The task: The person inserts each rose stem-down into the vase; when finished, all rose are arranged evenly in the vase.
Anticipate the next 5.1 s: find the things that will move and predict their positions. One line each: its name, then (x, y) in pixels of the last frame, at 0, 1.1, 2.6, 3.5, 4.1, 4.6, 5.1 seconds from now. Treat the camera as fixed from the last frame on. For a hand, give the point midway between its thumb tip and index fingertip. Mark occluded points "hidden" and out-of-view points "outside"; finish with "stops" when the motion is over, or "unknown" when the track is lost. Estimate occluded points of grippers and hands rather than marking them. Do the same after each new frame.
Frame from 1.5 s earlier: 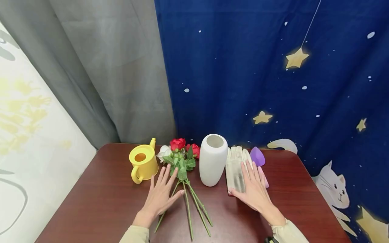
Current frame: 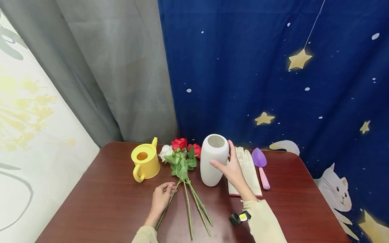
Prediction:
white rose: (177, 170) (177, 170) (177, 170) (177, 170) (177, 170) (177, 170) (179, 180)
large red rose: (182, 172) (183, 172) (185, 180) (182, 179) (182, 179) (185, 181) (185, 181)
left hand: (170, 185) (171, 181) (177, 194) (174, 185) (176, 187) (188, 199) (189, 193)

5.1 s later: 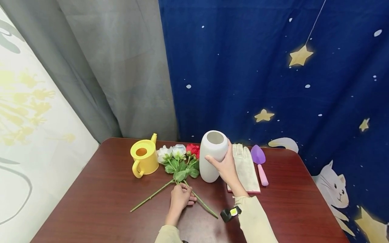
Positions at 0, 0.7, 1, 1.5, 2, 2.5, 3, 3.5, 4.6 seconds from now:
white rose: (178, 176) (181, 163) (169, 158) (147, 156) (134, 162) (135, 161) (131, 156) (137, 146) (158, 132)
left hand: (188, 189) (188, 180) (180, 173) (163, 168) (149, 164) (146, 161) (147, 154) (156, 142) (182, 130)

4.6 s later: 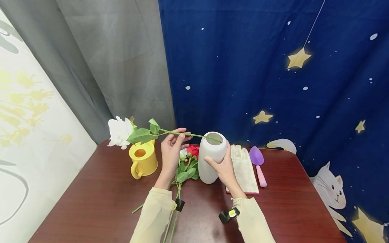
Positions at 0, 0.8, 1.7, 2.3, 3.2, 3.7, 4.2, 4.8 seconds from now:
white rose: (158, 133) (173, 122) (182, 120) (202, 129) (210, 126) stops
left hand: (181, 131) (192, 133) (198, 134) (203, 135) (170, 178) (161, 188) (176, 193) (175, 193)

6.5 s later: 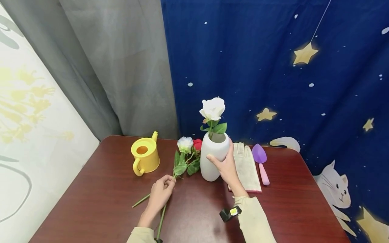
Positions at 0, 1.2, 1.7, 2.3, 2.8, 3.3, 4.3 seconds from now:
large red rose: (182, 170) (173, 175) (171, 175) (170, 170) (169, 163) (163, 160) (141, 171)
pale blue-white rose: (177, 173) (170, 174) stops
left hand: (171, 182) (160, 192) (160, 191) (160, 182) (161, 178) (159, 171) (148, 168)

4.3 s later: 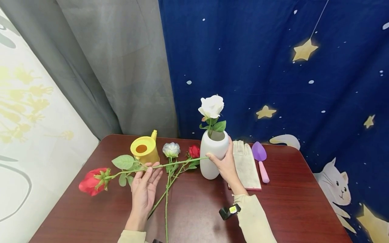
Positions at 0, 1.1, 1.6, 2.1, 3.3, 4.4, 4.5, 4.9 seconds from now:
large red rose: (140, 169) (140, 143) (145, 133) (151, 120) (185, 121) (187, 115) (189, 110) (194, 106)
left hand: (147, 167) (159, 139) (167, 130) (179, 126) (204, 134) (199, 126) (200, 126) (203, 124)

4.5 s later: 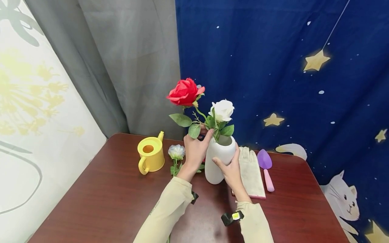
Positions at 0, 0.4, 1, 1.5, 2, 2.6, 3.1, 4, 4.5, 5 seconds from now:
large red rose: (198, 113) (203, 109) (206, 116) (210, 123) stops
pale blue-white rose: (175, 170) (175, 170) (175, 170) (175, 170) (175, 170) (175, 170) (175, 180) (181, 176) stops
left hand: (208, 129) (212, 128) (214, 133) (205, 151) (168, 175) (158, 183) (171, 178) (174, 177) (174, 178) (165, 179)

